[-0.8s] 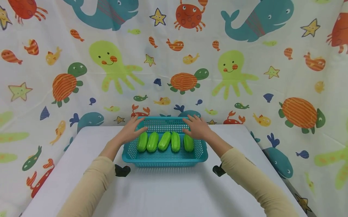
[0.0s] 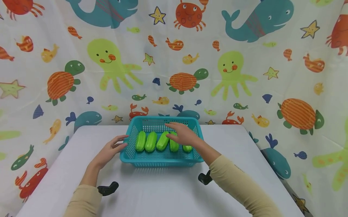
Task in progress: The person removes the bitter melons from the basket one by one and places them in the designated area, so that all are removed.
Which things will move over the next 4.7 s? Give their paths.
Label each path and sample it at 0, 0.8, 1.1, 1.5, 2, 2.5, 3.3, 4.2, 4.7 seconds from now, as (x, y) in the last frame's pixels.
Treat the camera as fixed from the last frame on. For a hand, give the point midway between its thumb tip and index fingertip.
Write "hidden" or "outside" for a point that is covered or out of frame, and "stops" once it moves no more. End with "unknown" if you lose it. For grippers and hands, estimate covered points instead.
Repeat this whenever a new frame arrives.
right hand: (163, 131) (149, 129) (146, 129) (144, 132) (140, 133) (138, 132) (135, 133) (134, 137) (134, 138)

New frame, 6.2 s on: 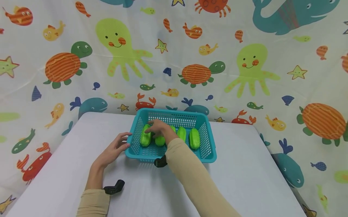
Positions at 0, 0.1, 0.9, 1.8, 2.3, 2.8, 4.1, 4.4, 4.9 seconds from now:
green bitter melon: (146, 136) (146, 136) (146, 138) (145, 136) (148, 132) (150, 126) (182, 121) (198, 123) (215, 126)
right hand: (143, 128) (142, 129) (138, 134) (137, 131) (139, 128) (143, 122) (177, 118) (195, 119) (214, 122)

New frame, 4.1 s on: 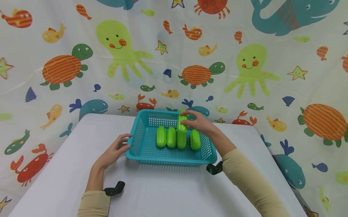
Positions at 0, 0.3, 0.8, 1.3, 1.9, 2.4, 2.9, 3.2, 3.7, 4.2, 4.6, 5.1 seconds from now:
green bitter melon: (183, 122) (199, 124) (216, 127) (225, 133) (225, 142) (224, 140) (223, 139) (223, 139) (222, 140) (222, 140) (222, 141) (219, 139)
right hand: (177, 119) (195, 120) (214, 123) (222, 131) (220, 139) (220, 137) (219, 136) (219, 136) (218, 135) (217, 135) (217, 135) (222, 131)

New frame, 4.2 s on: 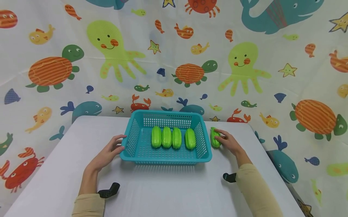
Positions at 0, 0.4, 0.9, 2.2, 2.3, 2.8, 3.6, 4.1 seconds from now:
right hand: (212, 134) (212, 134) (217, 129) (193, 107) (190, 107) (179, 110) (164, 114) (157, 117)

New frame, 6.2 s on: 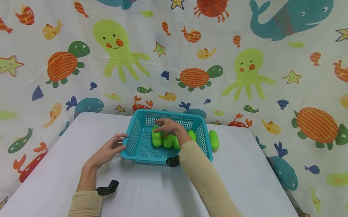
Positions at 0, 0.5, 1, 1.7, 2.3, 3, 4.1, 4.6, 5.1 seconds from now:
green bitter melon: (157, 137) (158, 139) (157, 142) (158, 142) (154, 142) (151, 141) (149, 143) stops
right hand: (151, 128) (152, 129) (152, 132) (152, 133) (149, 134) (149, 133) (143, 140) stops

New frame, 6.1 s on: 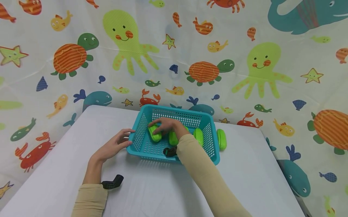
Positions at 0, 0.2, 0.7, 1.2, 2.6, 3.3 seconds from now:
green bitter melon: (155, 132) (155, 129) (158, 121) (165, 118) (233, 130) (240, 137)
right hand: (147, 131) (147, 128) (151, 119) (159, 114) (231, 126) (238, 133)

